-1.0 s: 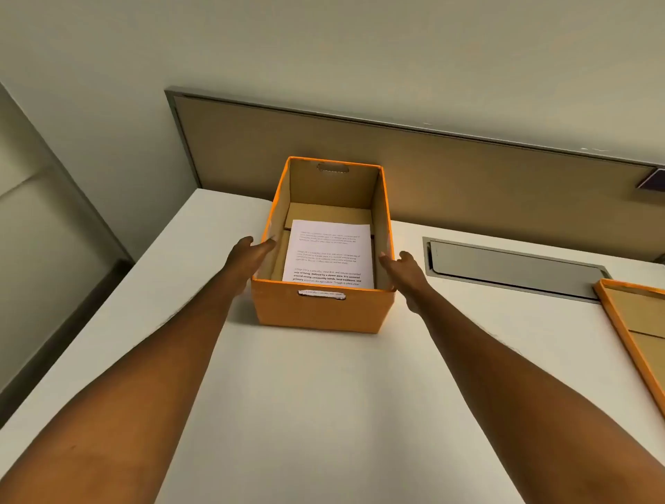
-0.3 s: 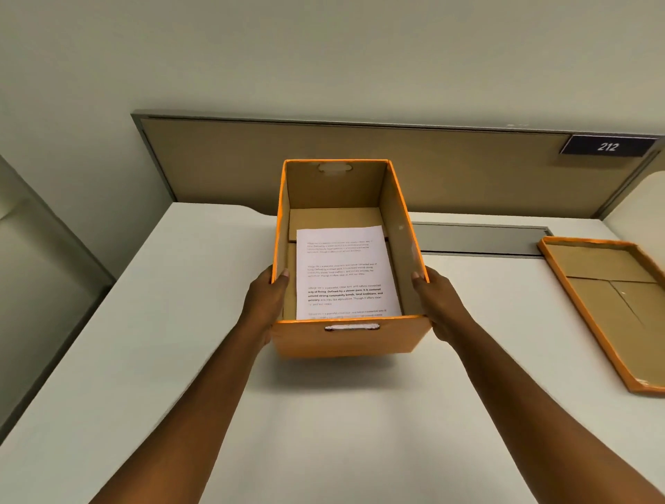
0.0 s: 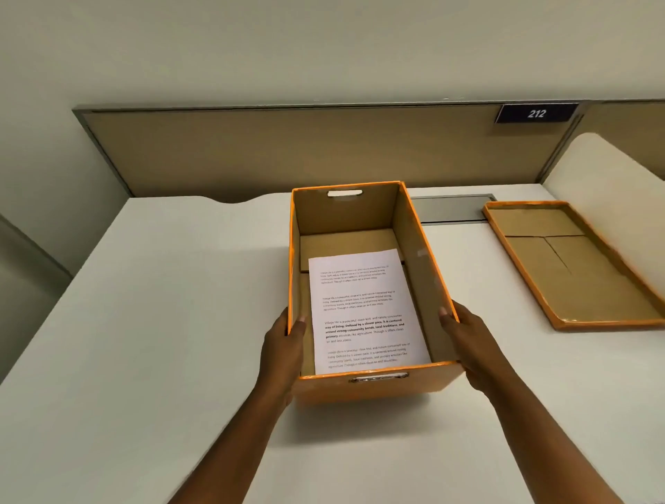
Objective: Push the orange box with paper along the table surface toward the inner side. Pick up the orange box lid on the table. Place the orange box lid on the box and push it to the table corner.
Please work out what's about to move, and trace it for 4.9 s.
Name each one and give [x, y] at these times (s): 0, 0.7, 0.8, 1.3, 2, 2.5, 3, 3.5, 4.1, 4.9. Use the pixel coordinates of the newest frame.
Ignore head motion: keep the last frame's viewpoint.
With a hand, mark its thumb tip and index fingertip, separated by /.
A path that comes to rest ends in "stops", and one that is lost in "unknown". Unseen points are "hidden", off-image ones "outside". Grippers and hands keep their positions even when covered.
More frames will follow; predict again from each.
orange cardboard box with paper: [364, 294] [396, 322] [396, 321] [389, 307] stops
orange box lid: [566, 262] [566, 262] [566, 262] [566, 262] [566, 262] [543, 266] [544, 269] [557, 244] [474, 181] [398, 265]
left hand: [301, 314]/[302, 305] [338, 347]/[337, 342] [340, 348]/[333, 340] [368, 325]/[340, 313] [578, 305]/[564, 318] [558, 295]/[549, 307] [544, 316]/[540, 314] [567, 279]/[538, 283] [586, 208]/[533, 200] [386, 303]/[357, 289]
right hand: [441, 306]/[430, 299] [481, 343]/[469, 334] [483, 344]/[470, 333] [526, 328]/[516, 341] [657, 312]/outside outside outside outside [544, 286]/[591, 234] [543, 320]/[523, 352]

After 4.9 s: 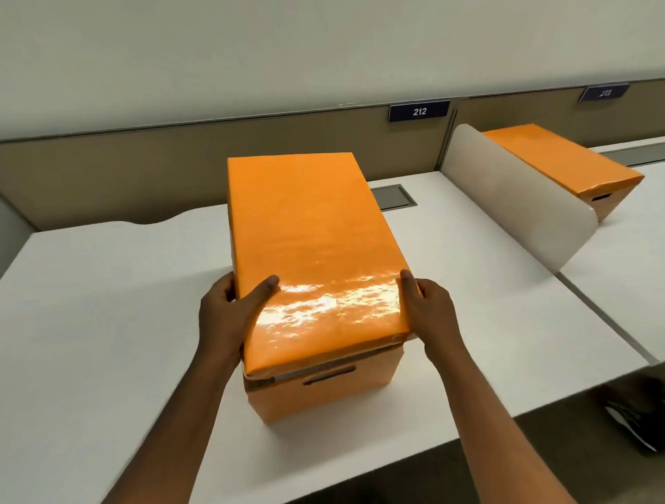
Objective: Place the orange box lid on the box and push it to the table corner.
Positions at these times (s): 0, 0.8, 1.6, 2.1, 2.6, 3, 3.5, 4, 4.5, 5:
orange cardboard box with paper: [324, 387] [324, 387] [324, 387] [324, 387] [324, 387] [331, 389] [330, 389] [336, 390] [246, 388] [73, 342]
orange box lid: [315, 255] [309, 282] [310, 295] [314, 303] [309, 287] [308, 283] [309, 284] [312, 286] [226, 281] [69, 243]
left hand: [269, 277]/[253, 273] [254, 305]/[243, 300] [233, 236]/[243, 255] [238, 240]/[245, 249] [229, 244]/[233, 267] [252, 328]/[246, 324] [254, 333]/[243, 330] [246, 362]/[236, 343] [137, 367]/[131, 341] outside
right hand: [406, 271]/[399, 301] [388, 302]/[382, 308] [337, 223]/[349, 217] [342, 223]/[343, 212] [353, 225]/[352, 226] [384, 292]/[381, 275] [384, 296]/[379, 279] [399, 308]/[386, 289] [313, 305]/[303, 286] [131, 263]/[141, 251]

